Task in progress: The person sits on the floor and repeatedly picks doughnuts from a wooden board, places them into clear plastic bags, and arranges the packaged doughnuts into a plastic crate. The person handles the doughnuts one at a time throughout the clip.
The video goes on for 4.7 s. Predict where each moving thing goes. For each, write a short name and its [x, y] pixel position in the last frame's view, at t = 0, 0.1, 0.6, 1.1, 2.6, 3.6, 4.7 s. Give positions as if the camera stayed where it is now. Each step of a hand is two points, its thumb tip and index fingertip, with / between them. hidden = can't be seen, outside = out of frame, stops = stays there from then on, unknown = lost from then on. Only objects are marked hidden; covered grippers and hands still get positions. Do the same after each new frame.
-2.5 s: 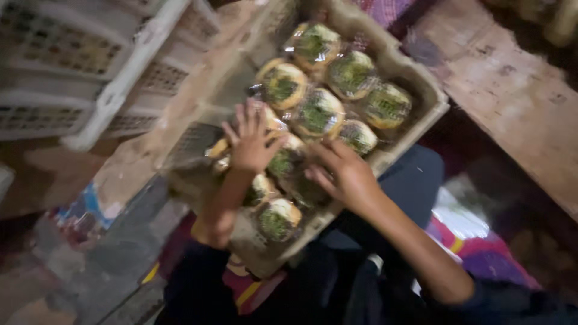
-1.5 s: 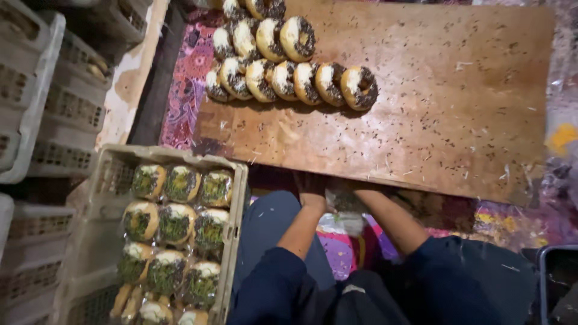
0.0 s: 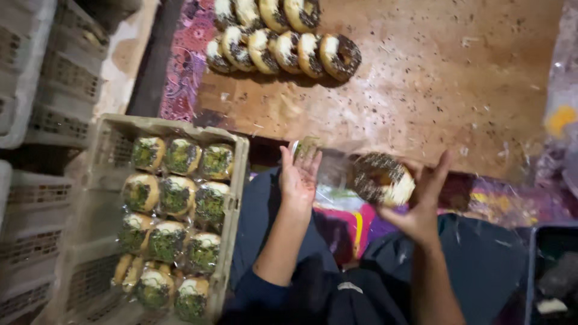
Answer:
chocolate sprinkle and cheese doughnut: [381, 179] [359, 170] [370, 173] [381, 242] hidden hidden hidden
chocolate sprinkle and cheese doughnut: [340, 57] [340, 57] [340, 57] [340, 57] [340, 57] [337, 52] [367, 182]
clear plastic bag with green print: [318, 164] [329, 163] [371, 180] [389, 253] hidden hidden hidden
clear plastic bag with green print: hidden hidden hidden [344, 206] [330, 184] [270, 172] [331, 164]
left hand: [279, 148]/[295, 138] [301, 155]/[311, 143] [372, 185]/[385, 183] [387, 241]/[396, 242] [322, 189]/[318, 167] [246, 163]/[263, 159] [337, 161]/[336, 150]
right hand: [370, 194]/[441, 140] [362, 209]/[431, 161] [396, 221]/[482, 187] [425, 263]/[415, 242] [391, 174]/[406, 169] [327, 75]/[376, 47] [368, 202]/[435, 152]

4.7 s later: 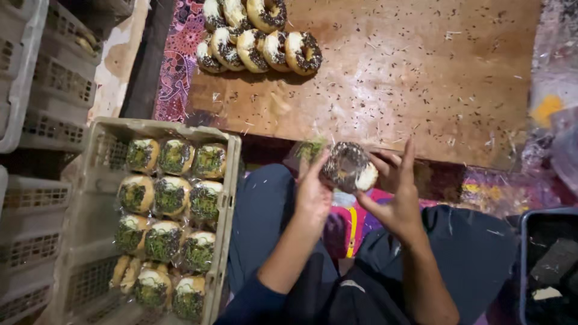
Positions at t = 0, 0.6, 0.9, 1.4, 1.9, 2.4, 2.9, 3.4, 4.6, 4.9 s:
chocolate sprinkle and cheese doughnut: [349, 167] [371, 193] [376, 176] [381, 264] [319, 224] [278, 197] [297, 212] hidden hidden hidden
chocolate sprinkle and cheese doughnut: [303, 52] [303, 52] [303, 52] [303, 52] [303, 52] [303, 52] [303, 52] [303, 52] [303, 52] [334, 126]
clear plastic bag with green print: [321, 158] [338, 161] [362, 168] [377, 244] [322, 218] [281, 199] [299, 216] hidden hidden hidden
clear plastic bag with green print: hidden hidden hidden [331, 178] [331, 178] [331, 178] [331, 178] hidden [263, 155] [285, 143]
left hand: [324, 154]/[324, 144] [344, 163]/[340, 145] [371, 175]/[375, 169] [376, 224]/[382, 220] [387, 302]/[405, 290] [262, 222]/[260, 222] [280, 231]/[277, 216] [325, 193]/[320, 155] [236, 156]/[251, 143] [249, 146]/[264, 137]
right hand: [354, 190]/[411, 136] [377, 214]/[445, 169] [386, 206]/[452, 177] [409, 243]/[400, 221] [392, 289]/[380, 262] [305, 210]/[304, 203] [320, 216]/[322, 205] [327, 173]/[325, 155] [337, 132]/[384, 90] [336, 149]/[390, 93]

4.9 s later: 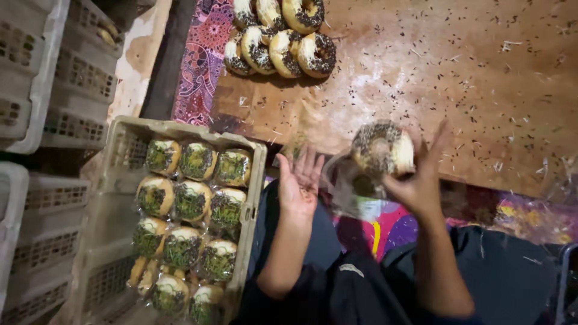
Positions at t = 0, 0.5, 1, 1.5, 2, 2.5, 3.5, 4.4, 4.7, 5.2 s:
chocolate sprinkle and cheese doughnut: [383, 151] [391, 184] [443, 278] [388, 270] [344, 264] [290, 263] [138, 283] stops
chocolate sprinkle and cheese doughnut: [317, 55] [317, 55] [317, 55] [317, 55] [317, 55] [317, 55] [317, 55] [317, 55] [351, 100] [370, 151]
clear plastic bag with green print: [316, 153] [383, 183] [433, 261] [385, 262] [345, 262] [291, 262] [138, 283] stops
clear plastic bag with green print: [359, 194] [359, 194] [359, 194] [359, 194] [359, 194] [359, 194] [359, 194] [262, 172] [276, 171] [316, 148]
left hand: [277, 155]/[293, 144] [384, 182]/[380, 173] [421, 254]/[427, 238] outside [323, 268]/[323, 264] [275, 267]/[271, 250] [323, 218]/[326, 208] [244, 162]/[267, 143] [250, 163]/[271, 143] [280, 151]/[299, 137]
right hand: [377, 171]/[451, 116] [396, 218]/[493, 179] [459, 248]/[456, 245] [495, 303]/[496, 257] [383, 254]/[375, 248] [310, 274]/[292, 258] [396, 223]/[392, 207] [319, 91]/[361, 52] [348, 121]/[367, 64] [363, 163]/[428, 104]

